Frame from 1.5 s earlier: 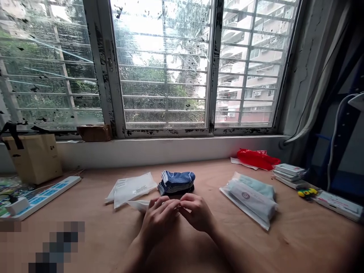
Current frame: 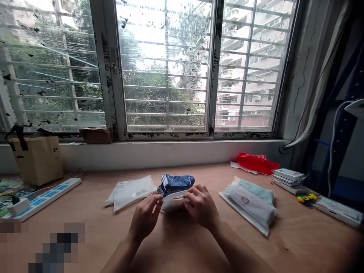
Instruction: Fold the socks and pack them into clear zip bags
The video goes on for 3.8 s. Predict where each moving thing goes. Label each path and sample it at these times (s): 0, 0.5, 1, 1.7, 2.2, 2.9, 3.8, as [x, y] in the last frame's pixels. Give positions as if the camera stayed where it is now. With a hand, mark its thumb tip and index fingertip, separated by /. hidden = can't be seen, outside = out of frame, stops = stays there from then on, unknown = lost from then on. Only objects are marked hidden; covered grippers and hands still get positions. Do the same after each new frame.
clear zip bag: [174, 202] [175, 208] [177, 206] [173, 203] [186, 212] [126, 189] [125, 191]
mustard yellow socks with green cuffs: [174, 204] [177, 206] [181, 202] [186, 196] [198, 186] [192, 215] [178, 206]
left hand: [160, 202]/[163, 201] [167, 208]/[170, 209] [171, 212]/[174, 215] [159, 203]/[162, 203] [174, 219]/[177, 226] [131, 200]/[130, 187] [167, 202]/[160, 198]
right hand: [186, 201]/[184, 199] [185, 210]/[178, 205] [185, 210]/[183, 213] [194, 196]/[192, 197] [207, 180]/[200, 178] [188, 201]/[185, 204] [190, 203]/[192, 195]

